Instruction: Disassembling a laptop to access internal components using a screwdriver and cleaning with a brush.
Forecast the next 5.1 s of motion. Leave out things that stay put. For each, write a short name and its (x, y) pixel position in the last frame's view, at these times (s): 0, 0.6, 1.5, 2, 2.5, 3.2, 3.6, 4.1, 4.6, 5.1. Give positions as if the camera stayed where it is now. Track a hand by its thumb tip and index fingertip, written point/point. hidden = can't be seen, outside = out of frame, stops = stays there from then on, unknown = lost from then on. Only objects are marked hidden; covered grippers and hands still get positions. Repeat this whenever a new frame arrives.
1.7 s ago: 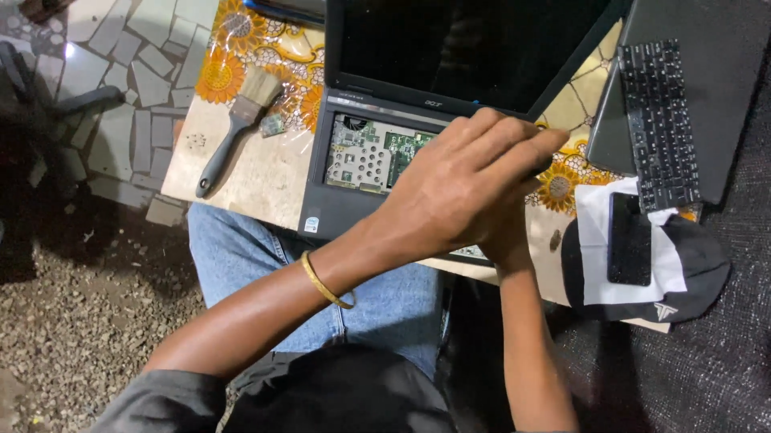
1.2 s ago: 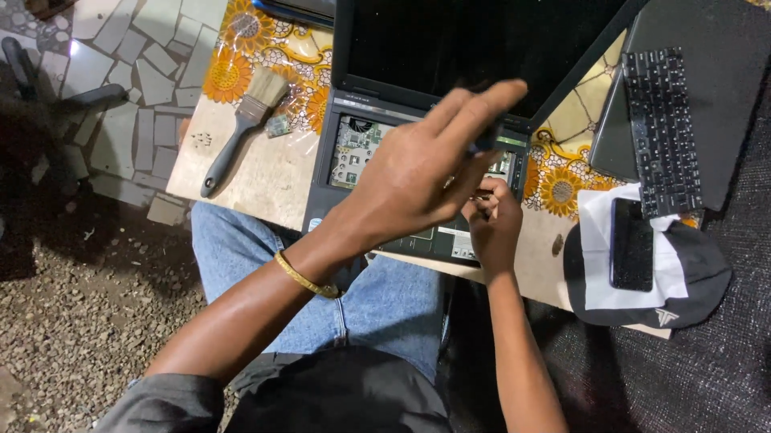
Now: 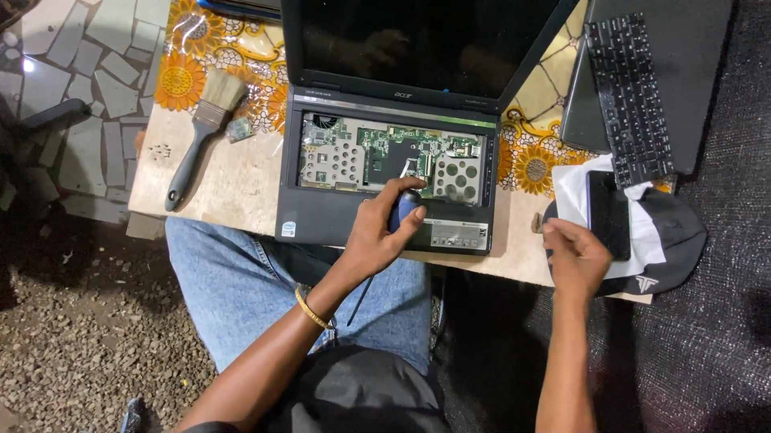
blue-handled screwdriver: (393, 235) (390, 237) (390, 240) (389, 239) (387, 237) (384, 237) (384, 231) (384, 225) (369, 228) (367, 231)
left hand: (423, 209)/(425, 184) (420, 210)/(423, 185) (419, 213)/(424, 187) (419, 213)/(423, 186) (417, 211)/(421, 184) (414, 208)/(416, 181) (405, 202)/(411, 180) (394, 188)/(401, 168) (369, 176)/(383, 158) (361, 180)/(379, 160)
right hand: (548, 231)/(555, 222) (547, 235)/(556, 228) (535, 215)/(538, 206) (539, 213)/(539, 215) (534, 220)/(531, 208) (507, 176)/(506, 171) (521, 186)/(511, 182) (528, 175)/(520, 173) (511, 188)/(506, 182) (503, 177)/(495, 176)

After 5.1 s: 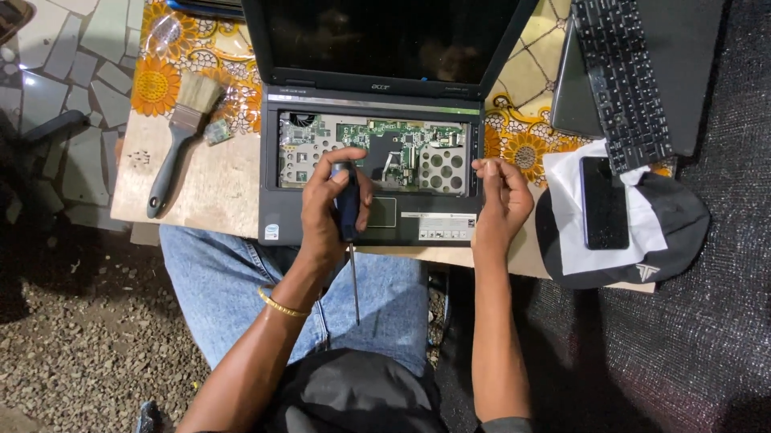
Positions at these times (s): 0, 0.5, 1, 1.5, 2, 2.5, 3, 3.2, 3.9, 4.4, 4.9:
blue-handled screwdriver: (349, 226) (369, 139) (433, 125) (514, 53) (510, 63) (510, 63) (506, 67) (508, 66) (501, 67) (484, 70) (487, 72)
left hand: (340, 174)/(359, 152) (347, 97)/(363, 67) (355, 78)/(375, 124) (492, 28)/(509, 71) (496, 39)/(510, 74) (498, 35)/(512, 72) (495, 36)/(506, 69) (497, 36)/(508, 70) (485, 38)/(501, 69) (469, 41)/(486, 68) (477, 40)/(487, 79)
right hand: (491, 163)/(484, 163) (499, 173)/(492, 174) (506, 175)/(493, 184) (505, 180)/(492, 197) (505, 182)/(496, 198) (502, 183)/(491, 197) (498, 185)/(492, 197) (499, 184)/(492, 194) (504, 182)/(488, 180) (470, 191)/(475, 183) (454, 189)/(466, 183)

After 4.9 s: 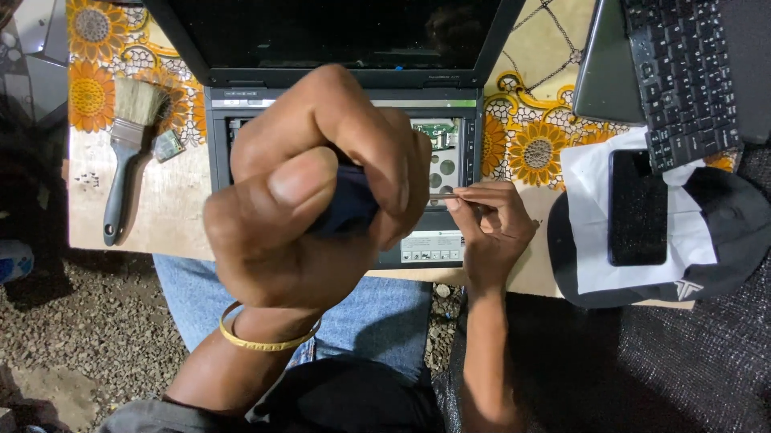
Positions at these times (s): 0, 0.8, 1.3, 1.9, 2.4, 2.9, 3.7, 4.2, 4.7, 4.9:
blue-handled screwdriver: (359, 200) (379, 209) (368, 202) (414, 198) (419, 204) (394, 225) (244, 274) (246, 256) (260, 267) (259, 273)
left hand: (311, 166)/(377, 192) (344, 176)/(410, 204) (329, 165)/(396, 194) (401, 176)/(434, 197) (409, 178)/(438, 204) (383, 217)/(413, 235) (120, 268)/(185, 273) (133, 220)/(169, 227) (180, 224)/(215, 240) (184, 230)/(221, 243)
right hand: (451, 201)/(463, 197) (451, 200)/(466, 197) (465, 205)/(476, 185) (509, 188)/(509, 186) (509, 190)/(510, 187) (511, 186)/(511, 183) (469, 222)/(485, 203) (469, 224)/(487, 208) (480, 202)/(478, 209) (481, 200)/(483, 202)

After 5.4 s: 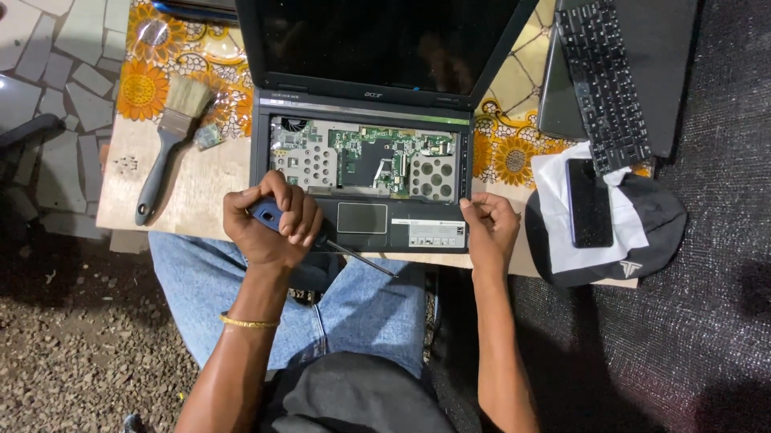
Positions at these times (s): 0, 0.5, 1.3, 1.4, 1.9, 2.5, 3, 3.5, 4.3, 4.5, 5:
blue-handled screwdriver: (308, 236) (349, 176) (438, 175) (451, 175) (484, 168) (465, 163) (480, 174) (438, 208) (387, 214) (438, 195) (471, 171)
left hand: (250, 189)/(276, 207) (300, 141)/(338, 166) (446, 152)/(455, 174) (464, 148)/(469, 174) (506, 137)/(510, 169) (470, 106)/(499, 136) (520, 165)/(529, 188) (436, 165)/(461, 190) (373, 170)/(415, 192) (441, 170)/(454, 189) (496, 168)/(494, 191)
right hand: (464, 201)/(473, 199) (462, 202)/(469, 201) (465, 197)/(479, 193) (464, 196)/(477, 183) (458, 195)/(463, 194) (441, 212)/(451, 204) (447, 224)/(464, 234) (430, 224)/(457, 212) (422, 223)/(446, 201) (460, 206)/(479, 194) (467, 197)/(473, 190)

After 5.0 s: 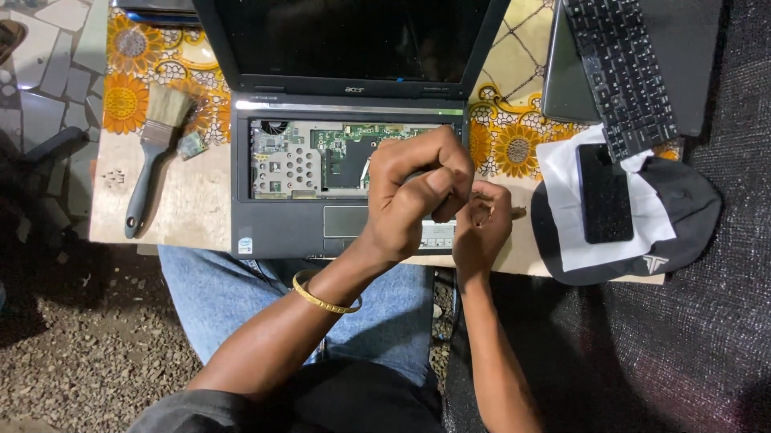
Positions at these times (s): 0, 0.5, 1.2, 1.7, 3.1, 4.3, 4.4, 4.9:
blue-handled screwdriver: (431, 183) (435, 185) (451, 169) (445, 186) (441, 195) (460, 196) (462, 196) (461, 168)
left hand: (454, 180)/(462, 202) (460, 188)/(468, 209) (490, 165)/(493, 189) (493, 181)/(495, 203) (444, 164)/(460, 189) (468, 173)/(477, 198) (468, 177)/(477, 198) (479, 164)/(484, 189)
right hand: (463, 195)/(468, 187) (463, 194)/(468, 187) (463, 196)/(463, 193) (466, 213)/(469, 189) (451, 209)/(455, 204) (455, 208)/(455, 202) (456, 210)/(456, 202) (460, 205)/(466, 187)

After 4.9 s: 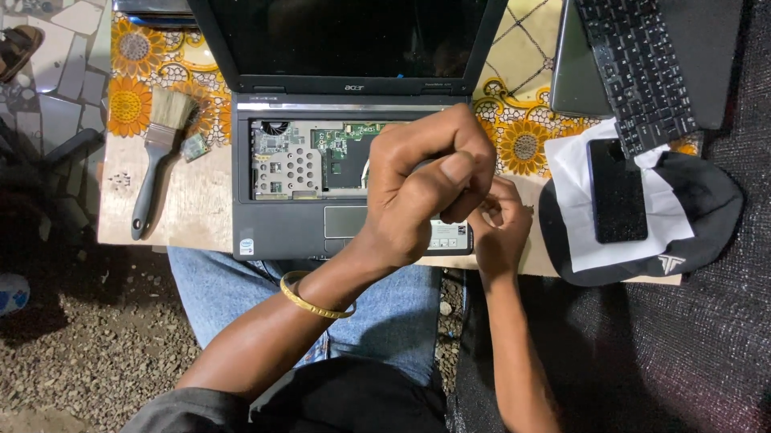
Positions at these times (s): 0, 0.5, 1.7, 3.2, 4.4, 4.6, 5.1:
blue-handled screwdriver: (448, 168) (458, 163) (464, 171) (458, 162) (446, 181) (396, 188) (308, 226)
left hand: (465, 165)/(474, 190) (483, 160)/(487, 184) (500, 172)/(504, 185) (486, 158)/(492, 181) (455, 157)/(464, 179) (388, 155)/(418, 175) (257, 200)/(320, 218)
right hand: (463, 203)/(469, 184) (461, 205)/(474, 188) (468, 209)/(478, 200) (457, 207)/(465, 193) (449, 201)/(452, 195) (478, 204)/(482, 198) (444, 213)/(450, 207)

